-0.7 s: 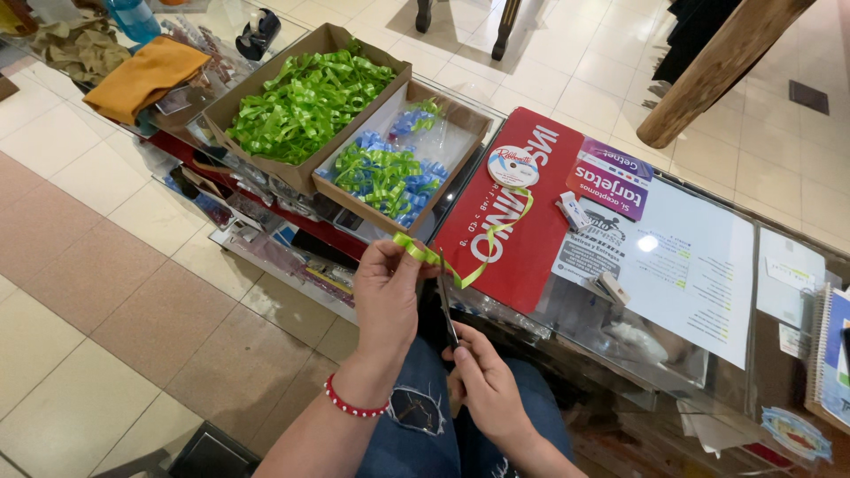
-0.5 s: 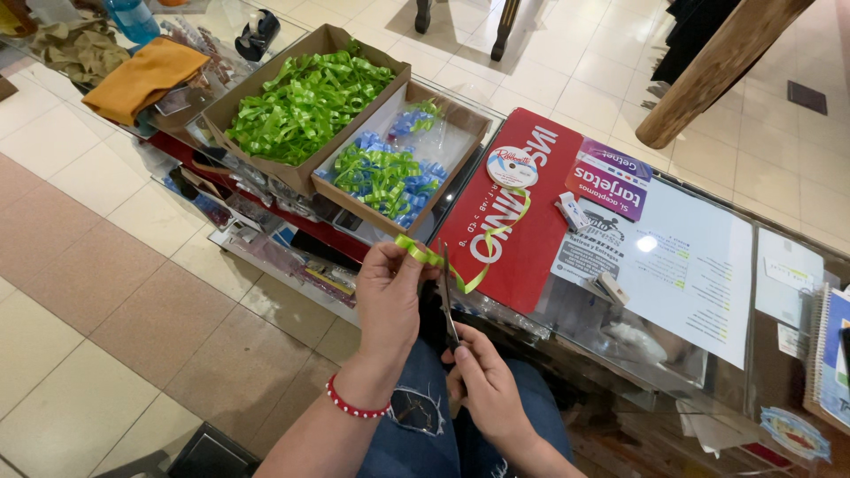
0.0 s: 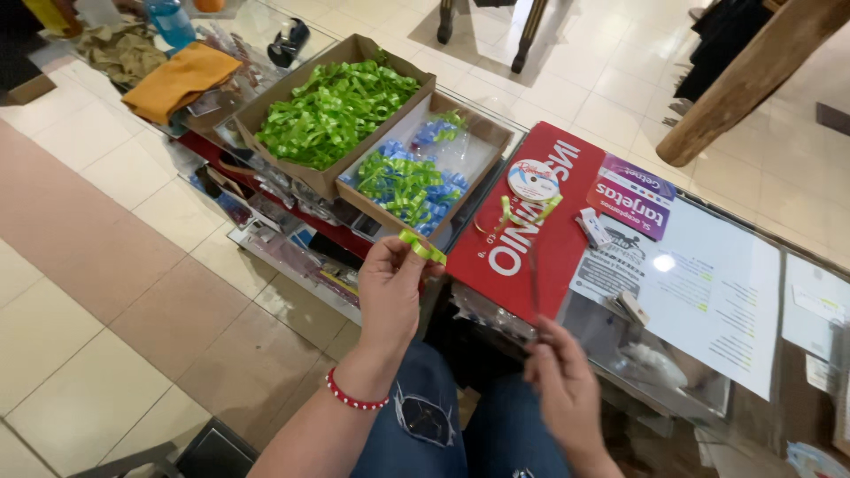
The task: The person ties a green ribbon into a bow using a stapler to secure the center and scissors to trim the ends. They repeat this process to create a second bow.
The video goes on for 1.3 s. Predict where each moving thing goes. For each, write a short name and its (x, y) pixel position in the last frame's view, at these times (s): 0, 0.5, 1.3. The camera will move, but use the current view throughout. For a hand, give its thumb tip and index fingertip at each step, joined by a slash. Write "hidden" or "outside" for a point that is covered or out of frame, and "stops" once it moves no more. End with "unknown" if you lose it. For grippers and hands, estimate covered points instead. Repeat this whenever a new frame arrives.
metal scissors with black handles: (537, 303) (718, 340) (721, 329)
left hand: (423, 243)/(421, 251) (299, 119)/(303, 120) (520, 222)/(511, 202)
right hand: (543, 350)/(541, 321) (739, 378)/(748, 368) (677, 344)/(692, 331)

